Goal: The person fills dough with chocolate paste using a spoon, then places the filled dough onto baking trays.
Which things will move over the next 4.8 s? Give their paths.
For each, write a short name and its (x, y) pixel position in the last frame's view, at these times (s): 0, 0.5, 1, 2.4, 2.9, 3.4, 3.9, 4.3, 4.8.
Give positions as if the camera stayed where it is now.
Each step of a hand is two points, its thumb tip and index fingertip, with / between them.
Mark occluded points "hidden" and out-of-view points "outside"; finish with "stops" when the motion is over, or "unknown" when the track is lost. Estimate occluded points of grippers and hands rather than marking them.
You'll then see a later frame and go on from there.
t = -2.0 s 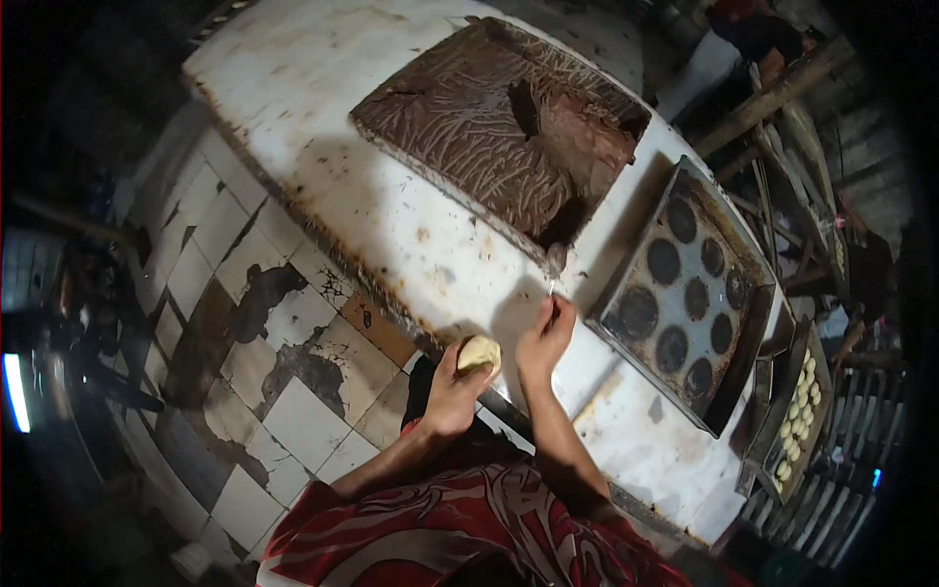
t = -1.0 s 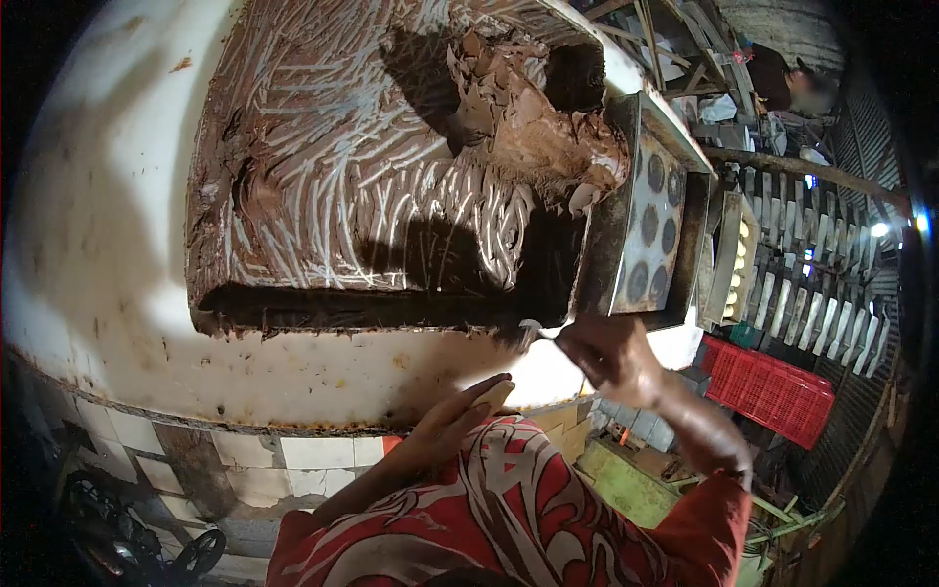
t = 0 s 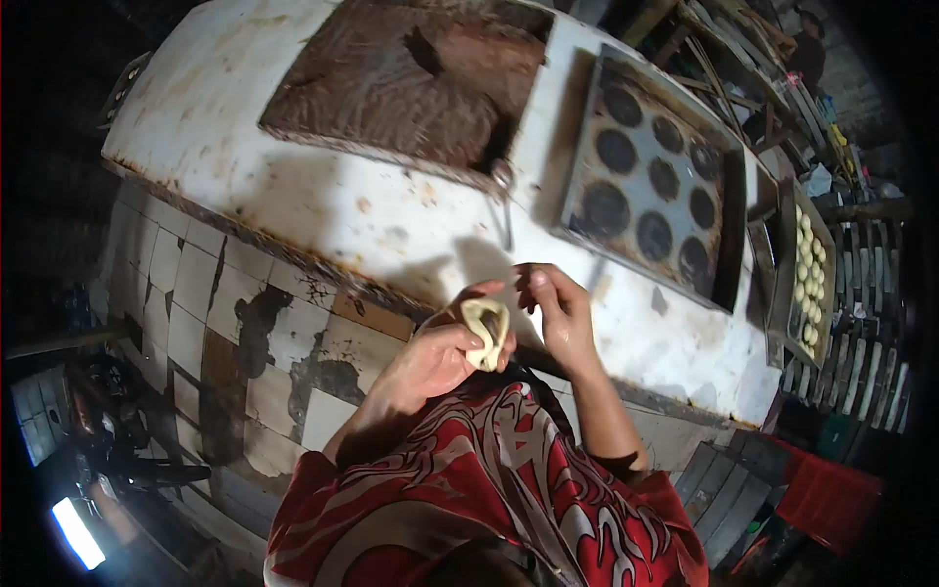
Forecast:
pale yellow dough ball: (484, 330) (607, 410) (557, 423) hidden hidden (654, 232) stops
pale yellow dough ball: hidden hidden hidden hidden hidden hidden hidden (717, 359) (448, 270)
left hand: (478, 342)/(503, 285) (620, 425)/(639, 398) (564, 430)/(582, 417) (665, 336)/(673, 306) (602, 333)/(617, 317) (609, 350)/(619, 330) (683, 398)/(679, 377) (714, 361)/(708, 342) (466, 281)/(458, 252)
right hand: (535, 277)/(520, 278) (632, 455)/(649, 443) (609, 449)/(613, 440) (666, 335)/(667, 328) (657, 340)/(659, 337) (675, 234)/(686, 225) (793, 276)/(792, 268) (729, 382)/(736, 369) (520, 211)/(540, 202)

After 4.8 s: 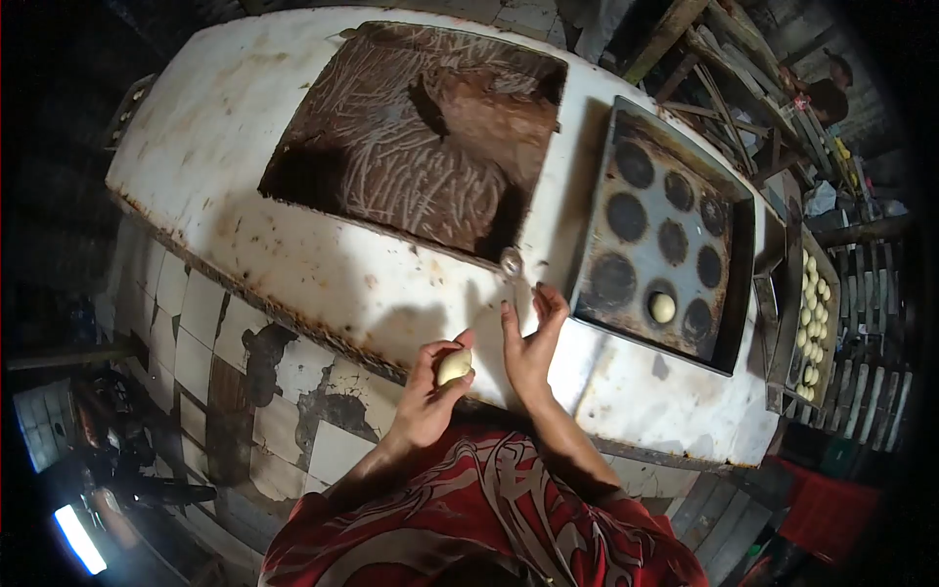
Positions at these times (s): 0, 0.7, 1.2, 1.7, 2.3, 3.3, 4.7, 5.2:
metal spoon: (515, 286) (477, 277) (441, 269) (509, 298) stops
pale yellow dough ball: (455, 367) (432, 318) (407, 262) (479, 371) (645, 457) hidden (614, 288) (614, 288)
pale yellow dough ball: hidden hidden hidden hidden hidden hidden (801, 333) (679, 434)
left hand: (472, 379)/(465, 348) (400, 290)/(421, 280) (335, 219)/(386, 204) (466, 373)/(494, 330) (679, 474)/(685, 435) (586, 413)/(602, 366) (661, 485)/(641, 433) (672, 436)/(669, 412)
right hand: (527, 305)/(547, 294) (502, 238)/(502, 231) (454, 280)/(447, 261) (531, 353)/(524, 344) (698, 469)/(699, 456) (683, 385)/(684, 387) (803, 337)/(802, 339) (696, 468)/(703, 459)

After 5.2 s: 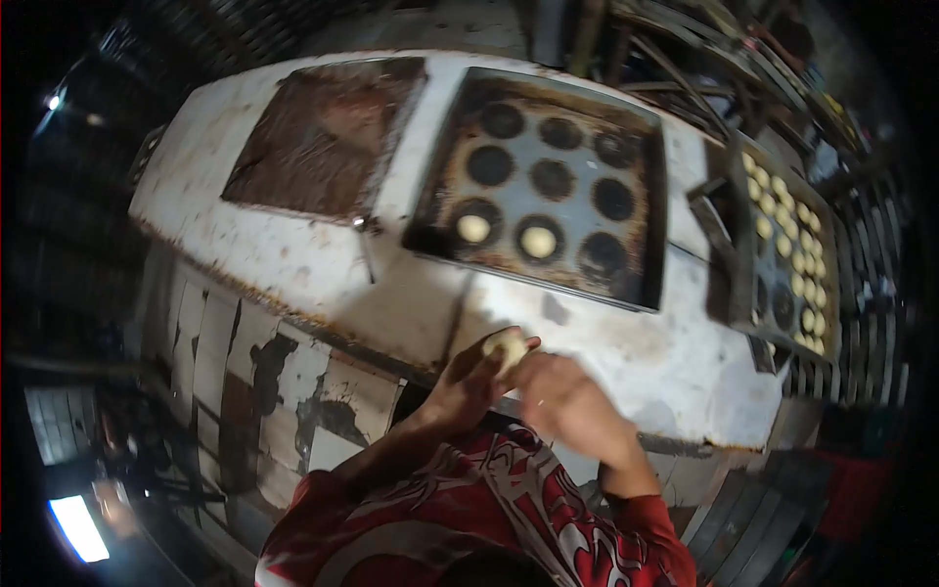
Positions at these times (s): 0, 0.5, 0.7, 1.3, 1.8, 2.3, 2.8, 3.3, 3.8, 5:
metal spoon: (364, 249) (364, 249) (326, 230) (298, 230) (276, 231) (364, 234) (362, 246) stops
pale yellow dough ball: (505, 349) (335, 305) (341, 293) (310, 261) (289, 242) (329, 277) (475, 362) (529, 367) (558, 368) hidden
left hand: (491, 349)/(509, 332) (313, 302)/(316, 274) (316, 278)/(325, 251) (273, 242)/(293, 233) (236, 220)/(253, 209) (274, 253)/(294, 229) (452, 352)/(472, 326) (532, 364)/(536, 358) (574, 372)/(583, 361) (415, 322)/(429, 298)
right hand: (544, 402)/(551, 388) (351, 249)/(368, 241) (323, 226)/(319, 216) (339, 202)/(347, 201) (270, 228)/(260, 212) (346, 254)/(346, 235) (466, 390)/(469, 356) (559, 397)/(560, 380) (583, 399)/(586, 375) (525, 378)/(537, 359)

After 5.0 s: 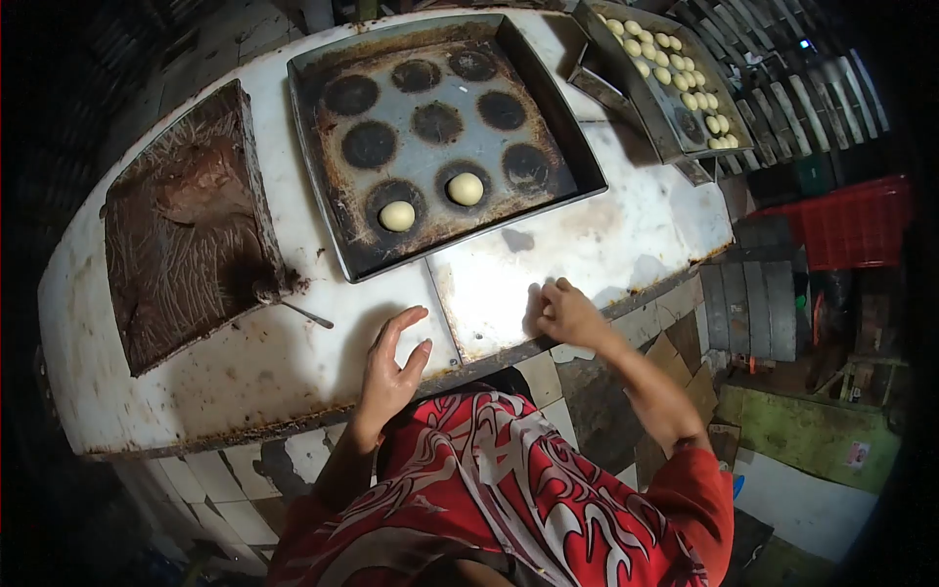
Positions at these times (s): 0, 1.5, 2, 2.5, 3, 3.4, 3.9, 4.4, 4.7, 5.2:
metal spoon: (296, 308) (296, 308) (293, 293) (231, 295) (232, 324) (233, 348) (291, 310) stops
pale yellow dough ball: hidden (458, 327) (300, 384) (250, 382) (257, 360) (224, 351) (278, 376) (433, 348) (522, 293) (535, 299)
left hand: (427, 345)/(421, 314) (477, 338)/(470, 304) (270, 393)/(260, 374) (196, 392)/(205, 369) (196, 373)/(210, 354) (158, 380)/(165, 357) (222, 396)/(224, 367) (434, 371)/(428, 342) (558, 293)/(548, 279) (510, 303)/(520, 280)
right hand: (540, 315)/(538, 293) (541, 373)/(535, 374) (281, 321)/(284, 315) (227, 304)/(231, 302) (223, 309)/(227, 303) (237, 367)/(206, 348) (286, 345)/(266, 327) (453, 382)/(437, 364) (572, 322)/(569, 305) (539, 297)/(532, 284)

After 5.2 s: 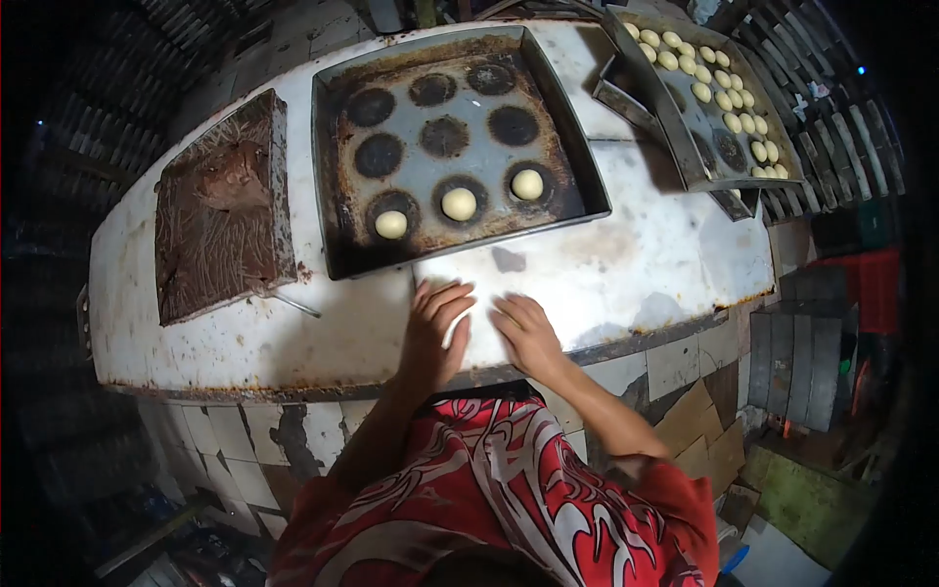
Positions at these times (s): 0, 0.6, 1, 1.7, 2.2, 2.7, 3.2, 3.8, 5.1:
metal spoon: (289, 301) (289, 301) (289, 301) (289, 301) (289, 301) (289, 301) (290, 297) (209, 280) (293, 302)
pale yellow dough ball: (517, 323) (535, 333) (380, 152) stops
pale yellow dough ball: hidden hidden hidden hidden hidden (380, 357) (249, 362) (195, 357) (293, 375)
left hand: (464, 322)/(473, 301) (347, 348)/(352, 332) (359, 374)/(359, 356) (443, 401)/(449, 388) (431, 392)/(434, 365) (385, 373)/(386, 346) (244, 370)/(236, 344) (178, 356)/(187, 340) (266, 389)/(270, 334)
right hand: (516, 321)/(510, 307) (497, 322)/(504, 310) (352, 135)/(376, 113) (690, 118)/(685, 116) (687, 123)/(684, 114) (407, 381)/(387, 363) (270, 312)/(274, 300) (201, 272)/(195, 272) (303, 328)/(305, 338)

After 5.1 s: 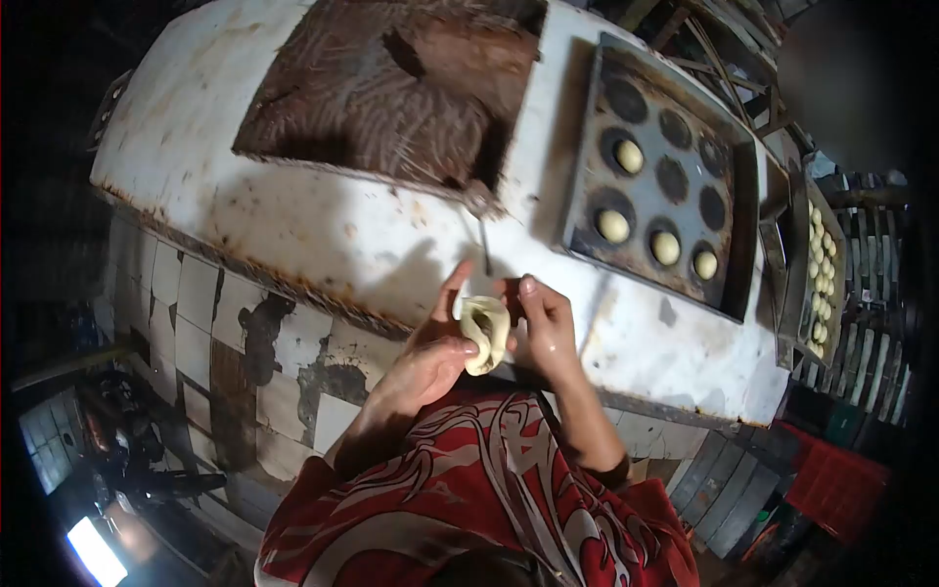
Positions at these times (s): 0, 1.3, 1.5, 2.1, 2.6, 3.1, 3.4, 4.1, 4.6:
metal spoon: (481, 227) (481, 227) (481, 227) (481, 227) (481, 227) (481, 227) (481, 227) (313, 121) hidden
pale yellow dough ball: (484, 333) hidden hidden (715, 187) (678, 180) stops
pale yellow dough ball: hidden hidden hidden hidden hidden (838, 337) (595, 342) (309, 218) (259, 234)
left hand: (474, 348)/(471, 266) (615, 347)/(624, 314) (541, 353)/(548, 321) (539, 355)/(538, 324) (607, 382)/(590, 351) (673, 407)/(667, 370) (595, 337)/(607, 320) (312, 246)/(299, 199) (243, 241)/(275, 224)
right hand: (524, 285)/(505, 292) (623, 356)/(626, 348) (657, 339)/(661, 335) (709, 194)/(716, 186) (813, 295)/(810, 296) (834, 345)/(839, 337) (638, 399)/(638, 386) (308, 122)/(314, 118) (312, 115)/(313, 108)

